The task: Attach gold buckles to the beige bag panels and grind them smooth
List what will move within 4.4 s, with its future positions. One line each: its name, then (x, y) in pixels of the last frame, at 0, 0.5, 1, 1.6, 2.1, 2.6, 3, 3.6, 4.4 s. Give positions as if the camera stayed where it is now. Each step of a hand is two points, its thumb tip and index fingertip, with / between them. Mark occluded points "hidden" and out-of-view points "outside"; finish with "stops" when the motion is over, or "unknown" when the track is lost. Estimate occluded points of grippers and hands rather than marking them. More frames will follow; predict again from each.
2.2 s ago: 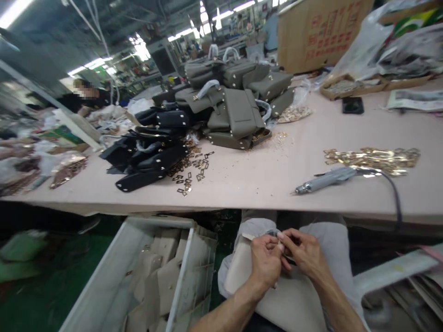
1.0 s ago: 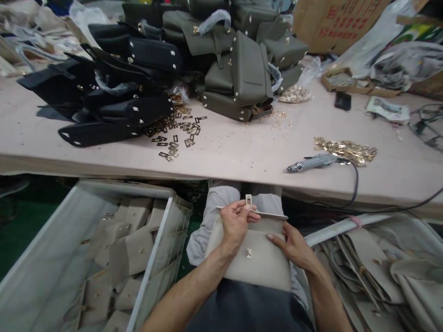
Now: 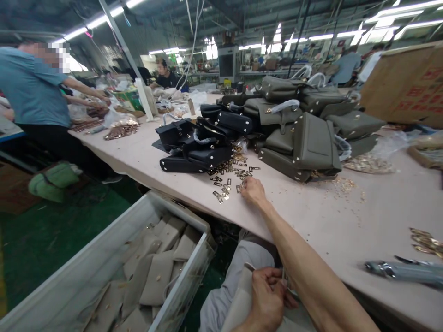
beige handbag: (267, 309) outside outside outside outside outside outside outside outside
dark rectangular buckle plate: (241, 188) (296, 237) (296, 279) (296, 281) (297, 284) (300, 288) (303, 290) (304, 290) (300, 286)
left hand: (289, 277)/(281, 276) (293, 275)/(291, 274) (299, 281)/(302, 279) (300, 285)/(303, 280) (302, 288)/(302, 280) (302, 293)/(306, 291) (305, 299)/(303, 285) (302, 302)/(303, 283) (304, 294)/(308, 287)
right hand: (244, 188)/(243, 185) (300, 235)/(298, 231) (301, 273)/(298, 271) (301, 276)/(299, 273) (302, 279)/(299, 276) (307, 293)/(295, 275) (311, 296)/(299, 284) (313, 300)/(303, 284) (308, 289)/(302, 281)

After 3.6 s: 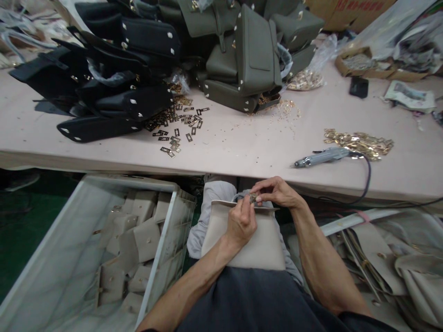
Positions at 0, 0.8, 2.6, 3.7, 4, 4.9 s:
gray corded rotary tool: (322, 157) (322, 157) hidden (278, 133) stops
left hand: (252, 206)/(252, 194) (253, 201)/(256, 195) (252, 200)/(252, 205) stops

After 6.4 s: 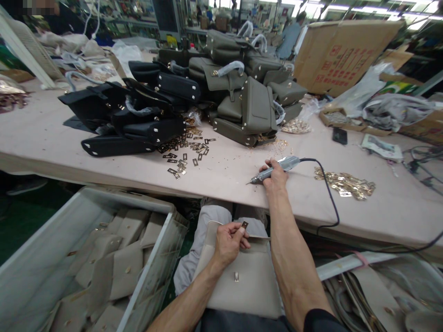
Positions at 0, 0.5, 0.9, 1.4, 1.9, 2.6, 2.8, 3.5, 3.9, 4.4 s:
beige handbag: (240, 274) (243, 273) (246, 273) (245, 273) (244, 273) (244, 278) (243, 279) (247, 281) (248, 279) (249, 273)
gray corded rotary tool: (276, 170) (298, 191) (289, 208) (283, 209) (275, 212) (263, 224) (264, 216) (332, 220) (329, 217) (339, 189)
left hand: (248, 226)/(248, 233) (248, 222)/(249, 231) (249, 223)/(250, 230) (249, 225)/(250, 231) (248, 226)/(250, 234) (248, 229)/(249, 242) (249, 230)/(251, 241) (252, 232)/(253, 234) (252, 234)/(254, 236) (252, 224)/(252, 222)
right hand: (271, 157)/(274, 162) (289, 176)/(291, 181) (273, 196)/(277, 196) (265, 199)/(270, 197) (248, 210)/(257, 213) (234, 229)/(246, 233) (239, 214)/(247, 221) (306, 211)/(305, 217) (323, 205)/(318, 211) (343, 173)/(338, 179)

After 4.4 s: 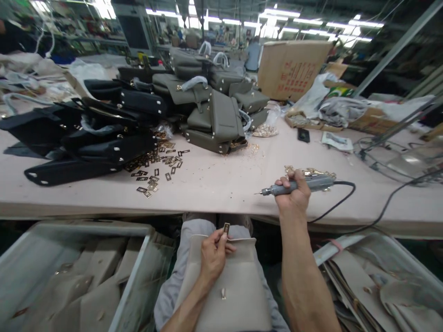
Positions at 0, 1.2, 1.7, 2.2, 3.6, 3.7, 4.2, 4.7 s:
beige handbag: (228, 289) (224, 281) (223, 282) (224, 283) (227, 288) (227, 289) stops
gray corded rotary tool: (299, 186) (271, 171) (272, 171) (272, 172) (258, 218) (255, 219) (248, 223) (238, 224)
right hand: (298, 171)/(298, 177) (272, 157)/(271, 164) (273, 157)/(271, 164) (273, 158)/(272, 165) (244, 207)/(250, 210) (240, 208)/(245, 212) (231, 212)/(233, 218) (214, 226)/(219, 227)

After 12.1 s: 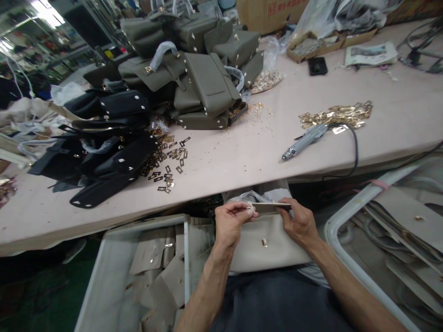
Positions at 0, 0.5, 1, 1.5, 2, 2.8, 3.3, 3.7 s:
beige handbag: (263, 240) (260, 240) (265, 238) (265, 239) (267, 239) (272, 240) (275, 232) (274, 228)
left hand: (258, 210)/(251, 206) (207, 196)/(197, 191) (239, 202)/(232, 197) (243, 209)/(247, 215) (247, 218)/(249, 221) (250, 196)/(254, 197) (264, 211)/(254, 204) (264, 215)/(254, 207)
right hand: (281, 208)/(279, 204) (281, 208)/(280, 205) (282, 206)/(280, 204) (279, 208)/(278, 206) (279, 209)/(278, 207) (284, 202)/(282, 198) (338, 152)/(338, 146) (368, 122)/(365, 114)

